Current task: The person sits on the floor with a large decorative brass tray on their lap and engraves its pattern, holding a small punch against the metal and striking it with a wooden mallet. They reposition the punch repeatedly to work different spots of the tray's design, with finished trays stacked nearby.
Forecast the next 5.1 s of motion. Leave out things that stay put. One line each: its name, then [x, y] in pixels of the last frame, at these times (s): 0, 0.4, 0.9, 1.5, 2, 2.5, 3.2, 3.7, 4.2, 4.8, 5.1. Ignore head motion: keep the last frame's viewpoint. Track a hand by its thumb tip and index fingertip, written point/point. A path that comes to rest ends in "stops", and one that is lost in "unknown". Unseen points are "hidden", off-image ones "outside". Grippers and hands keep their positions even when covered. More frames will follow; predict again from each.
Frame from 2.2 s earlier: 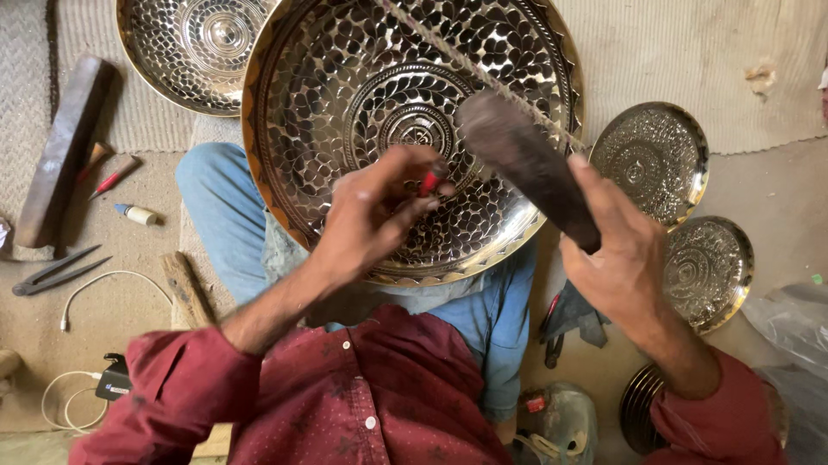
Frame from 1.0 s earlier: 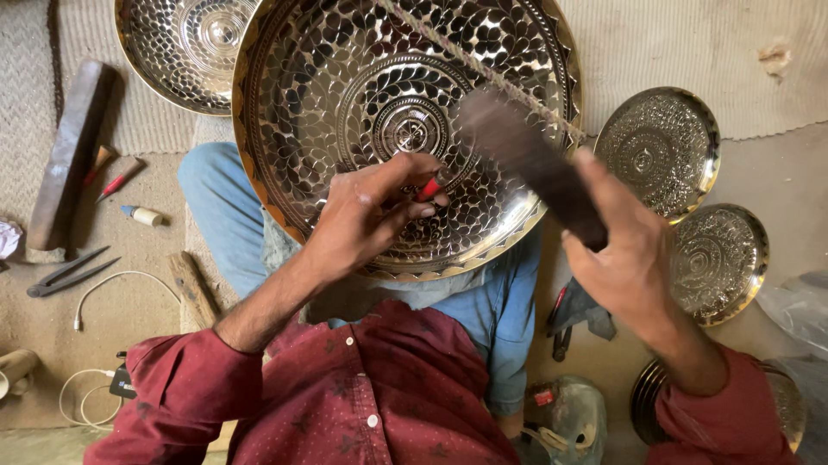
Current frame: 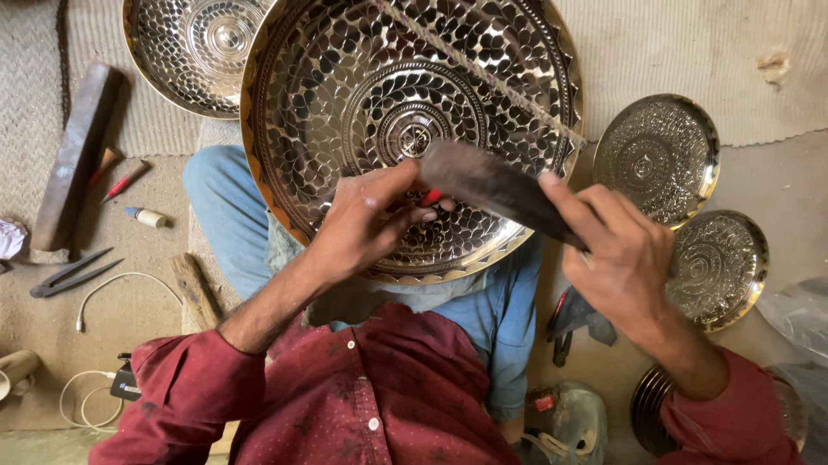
dark wooden mallet: [511, 196] [520, 193] [599, 144] [512, 179] [608, 135] [542, 136] [520, 177] [516, 172] [509, 151] [586, 256] [637, 199]
small red metal punch: [431, 196] [432, 195] [428, 185] [404, 183] [425, 189] [426, 187] [422, 188] [420, 186] [413, 178] [402, 195] [415, 201]
left hand: [426, 205]/[442, 182] [418, 210]/[447, 172] [410, 193]/[435, 168] [415, 199]/[406, 160] [418, 203]/[431, 167] [416, 200]/[426, 166] [416, 201]/[426, 165] [411, 198]/[428, 164] [412, 194]/[413, 156] [414, 210]/[403, 172] [419, 216]/[413, 174]
right hand: [578, 222]/[550, 177] [574, 237]/[552, 177] [573, 217]/[614, 146] [572, 209]/[565, 155] [581, 205]/[633, 127] [578, 206]/[605, 123] [578, 209]/[548, 151] [567, 202]/[560, 137] [578, 186]/[561, 116] [507, 261]/[566, 238] [550, 252]/[597, 215]

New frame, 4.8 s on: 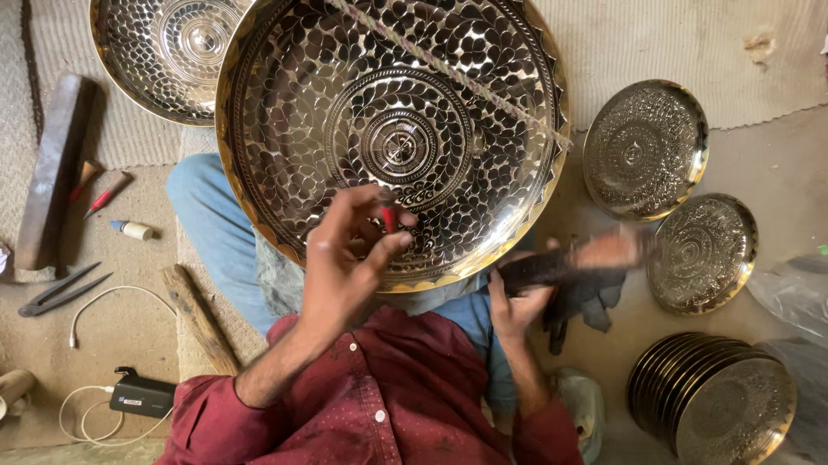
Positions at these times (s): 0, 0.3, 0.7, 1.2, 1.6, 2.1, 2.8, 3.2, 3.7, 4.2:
dark wooden mallet: [572, 261] [617, 208] [509, 192] [510, 184] [506, 152] [500, 189] [504, 158] [498, 194] [559, 133] [499, 198]
small red metal punch: [388, 217] [401, 221] [405, 214] stops
left hand: [401, 231]/[388, 195] [407, 235]/[398, 195] [412, 236]/[403, 194] [405, 226]/[401, 189] [406, 224]/[399, 186] [409, 223]/[404, 188] [404, 226]/[395, 185] [403, 228]/[394, 191] [398, 226]/[397, 187] [400, 225]/[405, 190]
right hand: [496, 267]/[551, 243] [536, 261]/[579, 223] [565, 212]/[569, 151] [574, 208]/[527, 153] [581, 206]/[515, 149] [567, 207]/[528, 144] [568, 217]/[528, 146] [573, 215]/[520, 162] [562, 219]/[557, 149] [564, 232]/[532, 162]

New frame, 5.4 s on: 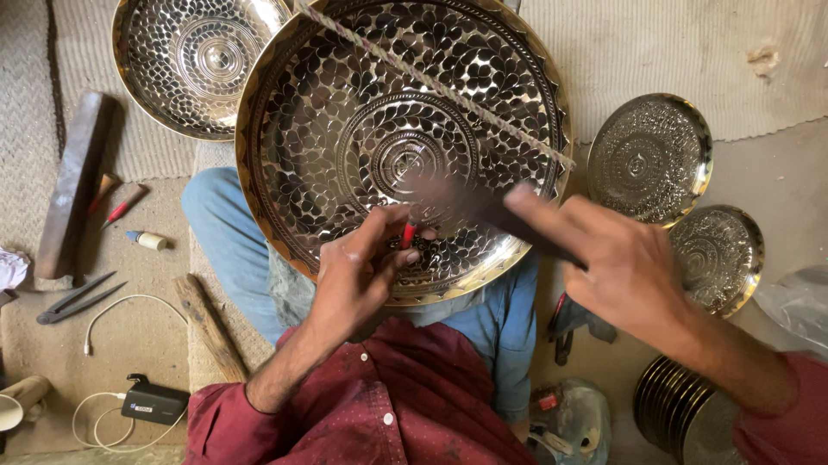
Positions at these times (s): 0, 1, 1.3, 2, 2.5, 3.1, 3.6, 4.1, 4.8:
dark wooden mallet: [507, 220] [612, 146] [514, 230] [521, 184] [505, 225] [516, 222] [594, 237] [502, 219] [527, 196]
small red metal punch: [409, 232] [410, 235] [411, 235] [407, 234] [407, 234] [388, 226] [413, 243] stops
left hand: [402, 251]/[408, 211] [410, 254]/[414, 214] [409, 255]/[416, 215] [406, 254]/[408, 211] [403, 254]/[409, 220] [397, 247]/[387, 212] [417, 258]/[416, 224] [410, 257]/[412, 221] [400, 255]/[409, 225]
right hand: [569, 248]/[528, 183] [557, 250]/[579, 171] [563, 260]/[543, 192] [561, 245]/[542, 184] [564, 252]/[532, 190] [537, 275]/[559, 216] [534, 282]/[577, 252] [560, 268]/[535, 209] [553, 270]/[538, 205]

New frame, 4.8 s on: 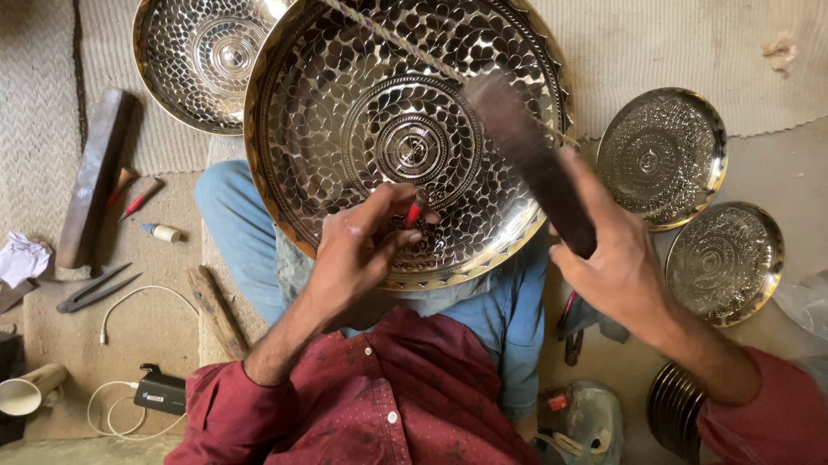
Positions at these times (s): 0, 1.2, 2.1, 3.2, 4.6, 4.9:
dark wooden mallet: [534, 165] [530, 163] [505, 214] [506, 191] [528, 185] [494, 221]
left hand: [407, 227]/[416, 195] [401, 222]/[402, 186] [404, 234]/[408, 201] [402, 237]/[406, 195] [395, 238]/[406, 198] [382, 238]/[407, 200]
right hand: [561, 242]/[545, 171] [551, 235]/[562, 150] [552, 246]/[553, 175] [550, 247]/[536, 168] [543, 261]/[551, 178] [549, 259]/[528, 188]

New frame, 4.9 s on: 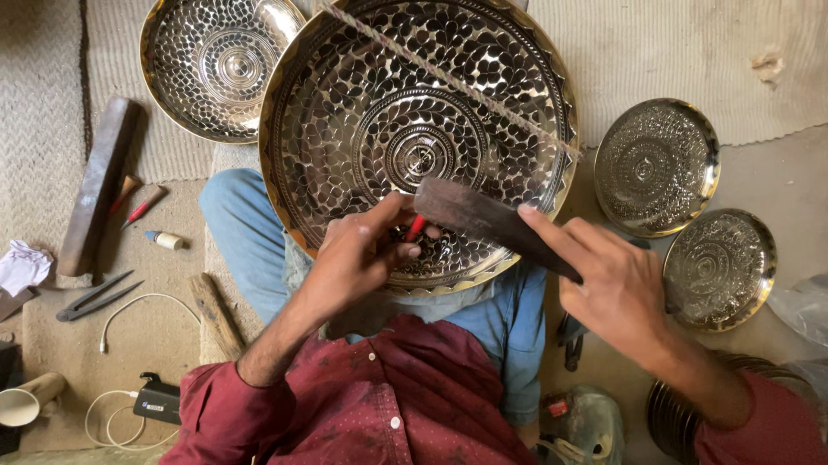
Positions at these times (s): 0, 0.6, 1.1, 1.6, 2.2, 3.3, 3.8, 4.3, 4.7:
dark wooden mallet: [507, 229] [528, 198] [509, 217] [555, 179] [585, 249] [541, 158] [525, 209] [521, 190] [529, 187]
small red metal punch: [417, 226] [417, 226] [417, 226] [414, 221] [428, 214] [448, 218] stops
left hand: [398, 245]/[424, 208] [403, 245]/[426, 203] [391, 245]/[426, 207] [412, 238]/[422, 198] [438, 230]/[425, 199] [442, 233]/[450, 202] [442, 236]/[448, 208] [436, 233]/[449, 202] [436, 233]/[450, 201]
right hand: [561, 266]/[542, 196] [558, 271]/[539, 188] [553, 269]/[544, 184] [552, 259]/[576, 166] [511, 271]/[561, 247] [571, 229]/[590, 146] [585, 216]/[535, 186] [570, 229]/[561, 160] [572, 230]/[562, 167]

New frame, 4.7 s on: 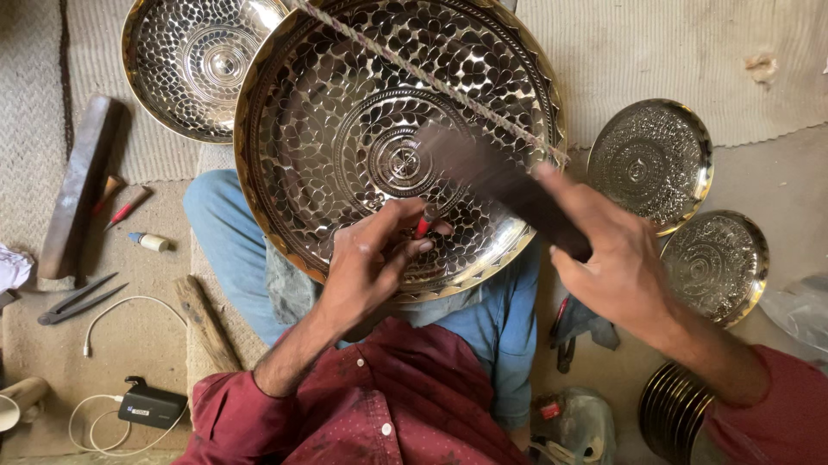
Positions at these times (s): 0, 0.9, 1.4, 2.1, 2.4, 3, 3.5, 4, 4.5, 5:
dark wooden mallet: [510, 191] [526, 197] [526, 210] [538, 160] [517, 214] [513, 210] [512, 197] [620, 245] [591, 336] [625, 323]
small red metal punch: [423, 226] [425, 227] [443, 228] [439, 226] [436, 229] [437, 227] [438, 226] [353, 401] [430, 317] [478, 264]
large engraved brass tray: [402, 151] [402, 151] [402, 151] [402, 151] [402, 151] [402, 151] [402, 151] [400, 153] [399, 163] [400, 173]
left hand: [414, 239]/[428, 206] [434, 243]/[427, 208] [444, 244]/[449, 206] [445, 238]/[447, 202] [436, 239]/[438, 207] [434, 238]/[436, 208] [434, 239]/[442, 207] [374, 393]/[393, 351] [430, 456]/[443, 416] [472, 289]/[503, 246]
right hand: [555, 235]/[543, 171] [579, 233]/[573, 178] [573, 246]/[563, 186] [568, 237]/[582, 147] [577, 230]/[539, 187] [578, 243]/[535, 186] [567, 235]/[547, 175] [524, 269]/[560, 250] [494, 316]/[577, 304] [534, 344]/[593, 309]

